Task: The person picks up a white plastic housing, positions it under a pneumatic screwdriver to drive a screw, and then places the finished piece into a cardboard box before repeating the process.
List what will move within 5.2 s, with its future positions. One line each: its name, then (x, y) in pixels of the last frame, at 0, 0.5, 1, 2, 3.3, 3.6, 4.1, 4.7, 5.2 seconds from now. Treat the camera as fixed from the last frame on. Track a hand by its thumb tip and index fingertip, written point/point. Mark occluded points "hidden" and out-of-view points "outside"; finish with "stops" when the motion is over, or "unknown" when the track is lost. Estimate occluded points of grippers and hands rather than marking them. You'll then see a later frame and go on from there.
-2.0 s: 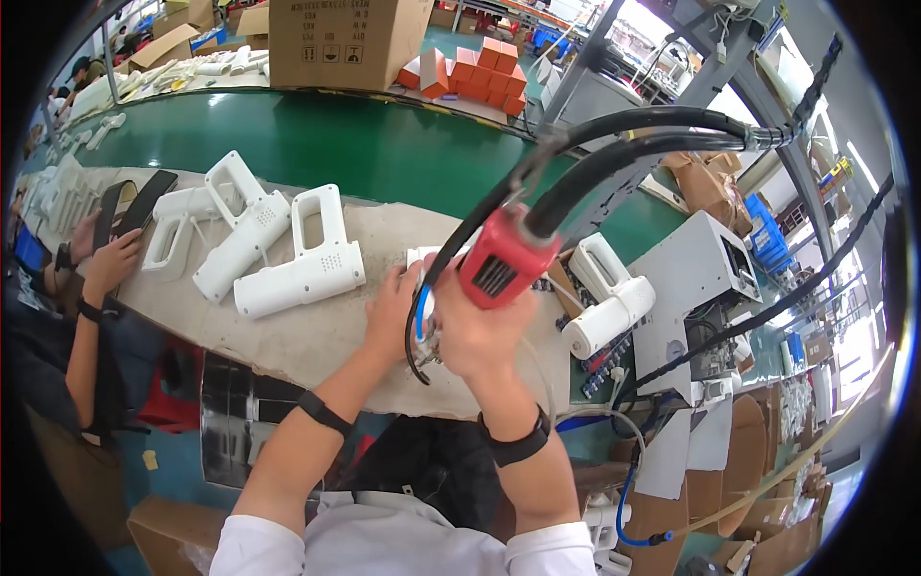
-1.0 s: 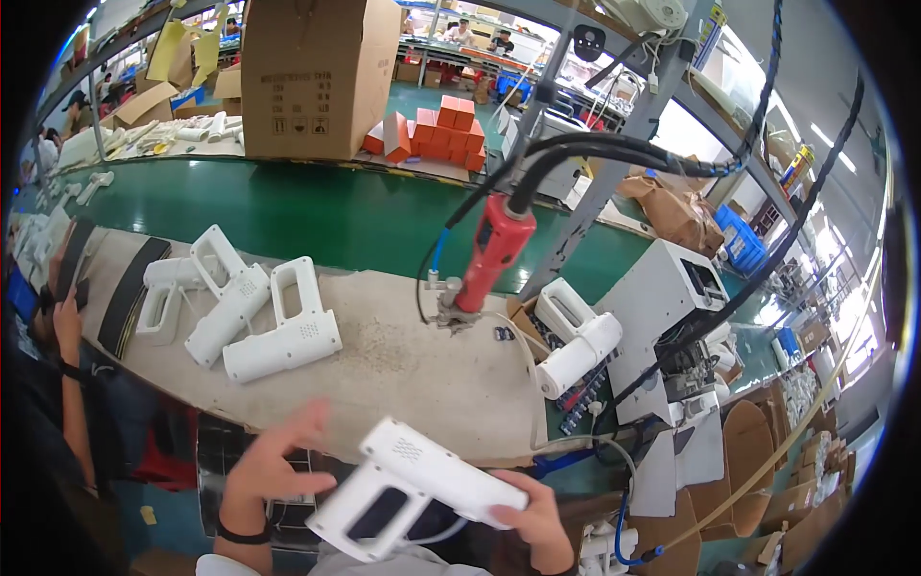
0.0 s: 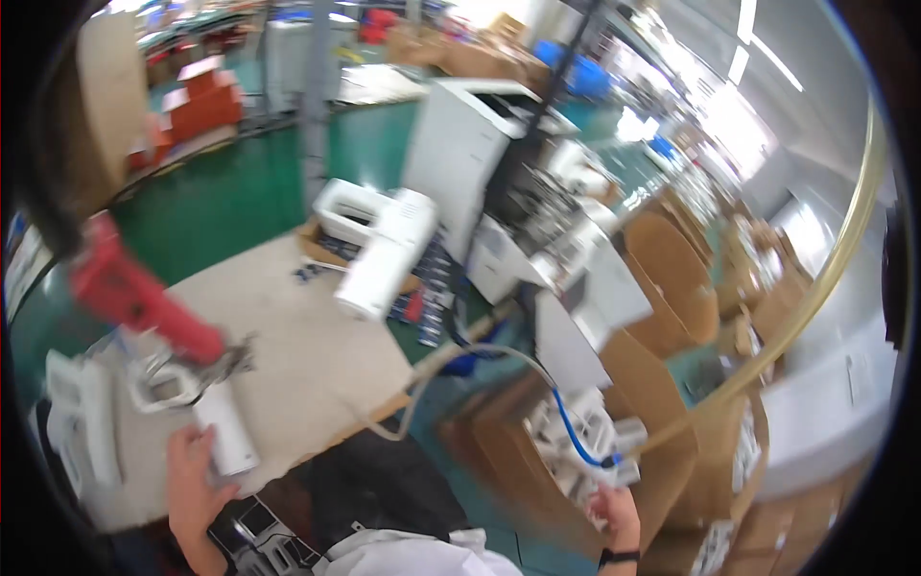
red pneumatic screwdriver: (144, 302) (144, 302) (231, 200) (193, 266) (114, 246) (132, 263) (118, 280) (133, 297) (99, 272)
white plastic gun-shaped housing: (216, 410) (212, 386) (196, 401) (203, 397) (238, 386) (234, 383) (236, 370) stops
left hand: (230, 491)/(206, 430) (247, 438)/(257, 393) (267, 408)/(236, 368) (282, 389)/(247, 363) (264, 424)/(223, 383) (268, 418)/(225, 372) (271, 402)/(231, 365) (238, 402)/(206, 373) (245, 405)/(218, 367)
right hand: (603, 484)/(592, 494) (218, 422)/(215, 326) (213, 213)/(229, 190) (190, 271)/(199, 278) (128, 253)/(138, 258) (135, 272)/(149, 281) (141, 288)/(146, 287) (140, 310)/(147, 305) (106, 283)/(117, 290)

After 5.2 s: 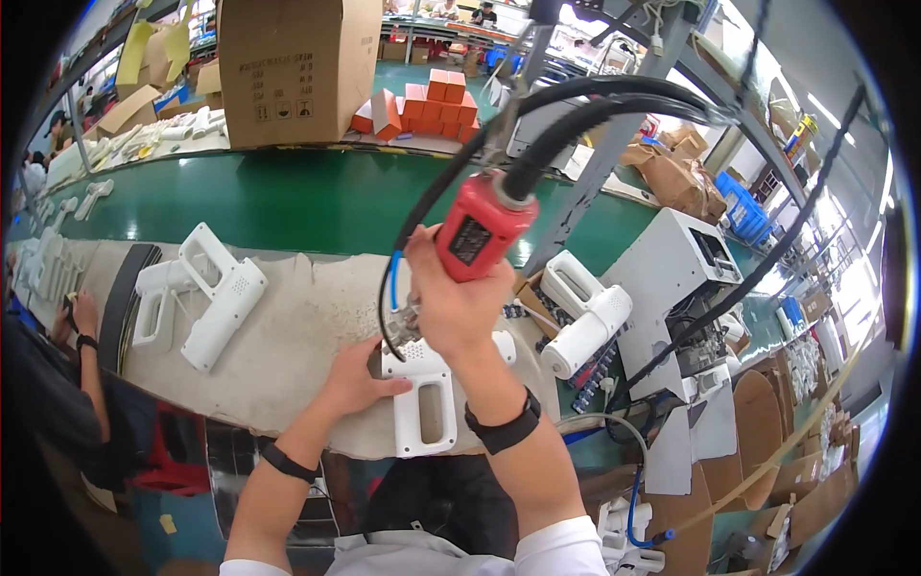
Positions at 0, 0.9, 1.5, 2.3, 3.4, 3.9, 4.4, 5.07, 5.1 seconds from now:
red pneumatic screwdriver: (476, 235) (473, 232) (508, 251) (518, 263) (523, 321) (523, 309) (447, 346) (477, 314) (483, 315)
white plastic gun-shaped housing: (432, 360) (428, 361) (428, 365) (427, 362) (431, 322) (421, 322) (387, 318) hidden hidden
left hand: (410, 384)/(395, 341) (412, 388)/(392, 341) (416, 399)/(387, 334) (418, 403)/(386, 334) (417, 373)/(380, 317) (414, 367)/(379, 320) (408, 364)/(388, 325) (415, 435)/(424, 400) (418, 434)/(426, 398)
right hand: (411, 231)/(413, 242) (400, 233)/(396, 238) (406, 260)/(407, 258) (424, 272)/(424, 271) (466, 333)/(472, 329) (431, 334)/(432, 325) (388, 364)/(394, 355) (428, 355)/(437, 346) (431, 357)/(439, 347)

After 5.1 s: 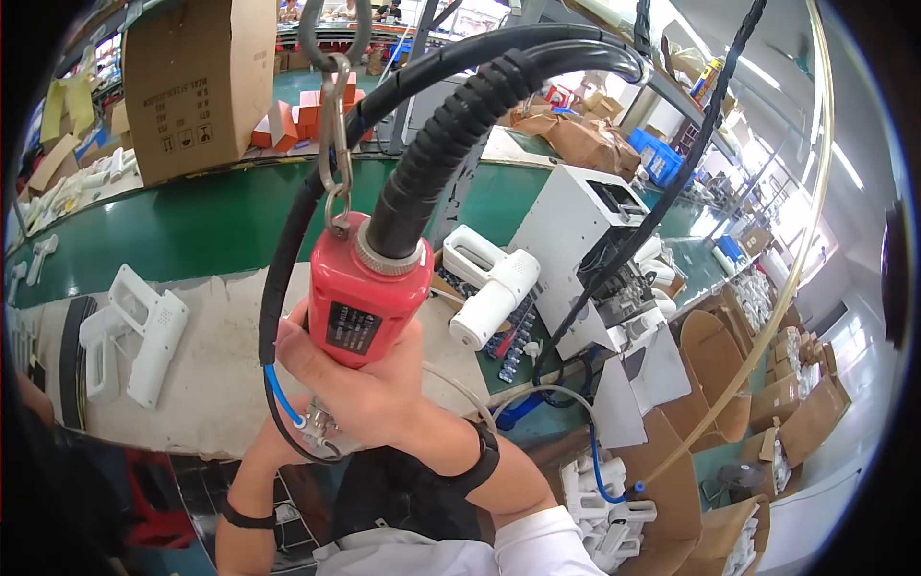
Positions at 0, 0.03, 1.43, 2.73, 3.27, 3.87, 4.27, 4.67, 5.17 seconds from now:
red pneumatic screwdriver: (363, 300) (368, 300) (395, 300) (411, 220) (212, 300) (212, 300) (212, 300) (212, 300) (406, 215)
white plastic gun-shaped housing: hidden hidden hidden (309, 331) (265, 445) (540, 511) (611, 515) hidden hidden
white plastic gun-shaped housing: (155, 343) (155, 343) (155, 343) (155, 343) (155, 343) (147, 339) (142, 336) (247, 347) (280, 345)
left hand: (340, 431)/(341, 394) (342, 429)/(342, 392) (330, 361)/(312, 353) (298, 385)/(273, 362) (212, 498)/(184, 434) unknown
right hand: (283, 337)/(291, 328) (285, 339)/(292, 329) (306, 330)/(322, 305) (332, 268)/(355, 241) (354, 481)/(343, 423) (598, 527)/(582, 518) (631, 543)/(609, 550) (527, 544)/(506, 524) (337, 244)/(373, 204)

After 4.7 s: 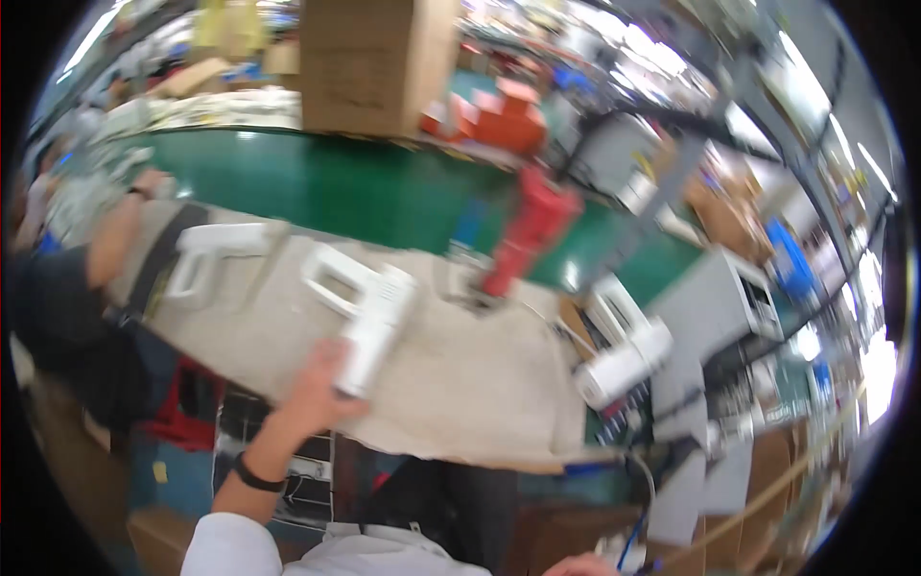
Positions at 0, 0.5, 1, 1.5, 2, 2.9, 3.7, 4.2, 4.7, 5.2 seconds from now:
red pneumatic screwdriver: (527, 235) (576, 253) (669, 312) (643, 307) (618, 310) (601, 285) (620, 305) (564, 309) (580, 251) (540, 265)
white plastic gun-shaped housing: (373, 323) (402, 334) (405, 355) (399, 358) (398, 360) (398, 358) (395, 358) (411, 364) (452, 368) (457, 366)
left hand: (362, 404)/(348, 344) (394, 387)/(434, 364) (462, 396)/(460, 360) (463, 387)/(451, 360) (466, 392)/(448, 362) (465, 391)/(449, 357) (464, 391)/(449, 357) (415, 392)/(425, 325) (445, 412)/(432, 350) (452, 406)/(438, 347)
right hand: outside/(545, 574) (522, 265)/(565, 237) (612, 301)/(616, 297) (572, 286)/(580, 276) (549, 282)/(558, 279) (532, 264)/(538, 263) (550, 289)/(555, 288) (515, 296)/(527, 295) (500, 238)/(509, 245) (482, 247)/(487, 258)

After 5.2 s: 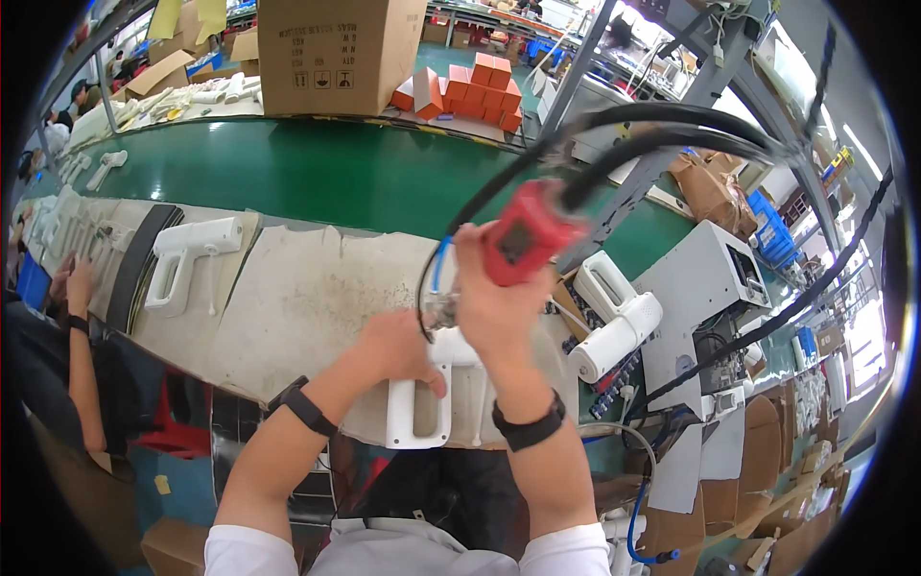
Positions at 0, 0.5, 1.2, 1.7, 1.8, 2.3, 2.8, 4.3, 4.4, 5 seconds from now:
red pneumatic screwdriver: (524, 239) (526, 268) (468, 195) (525, 207) (520, 204) (450, 233) (550, 211) (516, 218) (511, 217) (558, 233)
white plastic gun-shaped housing: (443, 350) (441, 346) (463, 342) (453, 346) (449, 345) (455, 352) (461, 352) (459, 350) (458, 350) (452, 337)
left hand: (442, 391)/(421, 330) (436, 375)/(424, 324) (416, 369)/(407, 332) (430, 374)/(416, 327) (429, 376)/(417, 331) (436, 378)/(416, 345) (436, 357)/(419, 315) (436, 375)/(412, 330) (435, 375)/(412, 331) (442, 370)/(404, 311)
right hand: (467, 227)/(472, 238) (463, 263)/(473, 273) (446, 215)/(468, 197) (452, 202)/(458, 210) (443, 203)/(452, 212) (407, 227)/(416, 236) (460, 205)/(472, 210) (444, 216)/(453, 226) (441, 216)/(449, 227) (460, 227)/(471, 234)

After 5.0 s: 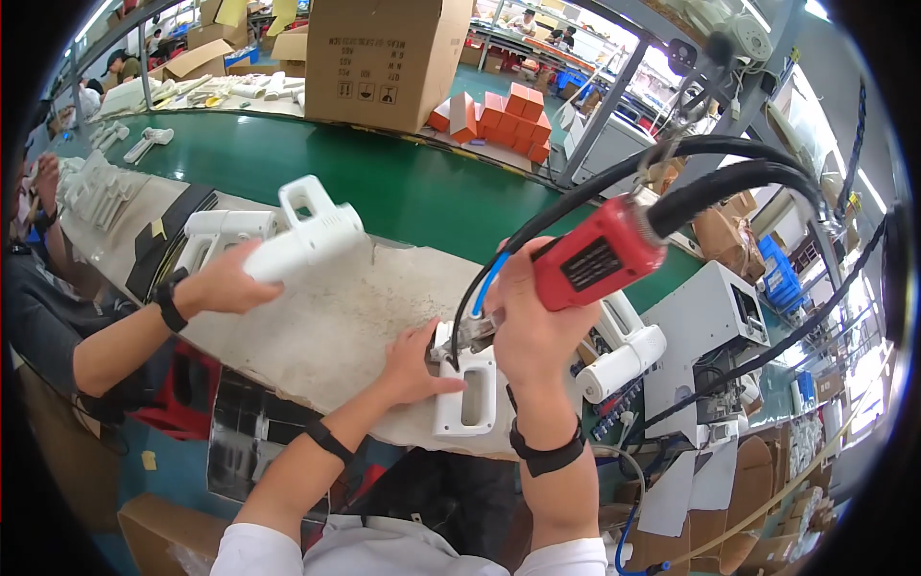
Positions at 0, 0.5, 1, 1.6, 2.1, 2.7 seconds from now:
red pneumatic screwdriver: (590, 259) (499, 271) (573, 276) (661, 326) (614, 318) (574, 323)
white plastic gun-shaped housing: (475, 350) (479, 355) (480, 350) (480, 313) stops
left hand: (463, 380)/(431, 322) (462, 391)/(444, 329) (463, 388)/(433, 321) (459, 357)/(432, 304) stops
right hand: (509, 246)/(516, 253) (449, 266)/(461, 275) (502, 265)/(511, 271) (578, 299)/(585, 300) (562, 308)/(566, 309) (522, 314)/(533, 318)

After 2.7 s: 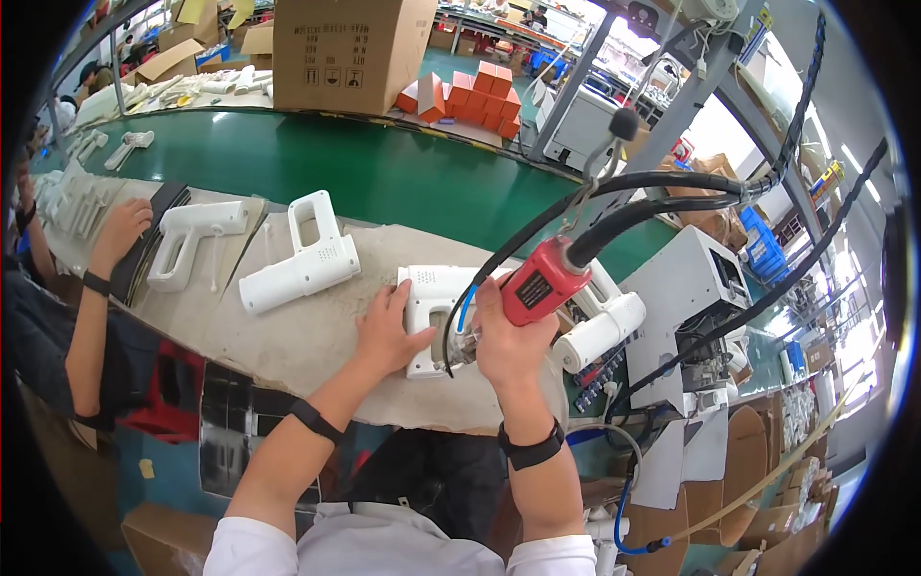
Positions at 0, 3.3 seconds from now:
red pneumatic screwdriver: (538, 287) (521, 199)
white plastic gun-shaped housing: (304, 269) (350, 303)
left hand: (430, 333)/(404, 283) (410, 348)/(399, 307)
right hand: (484, 280)/(495, 284) (470, 233)/(551, 202)

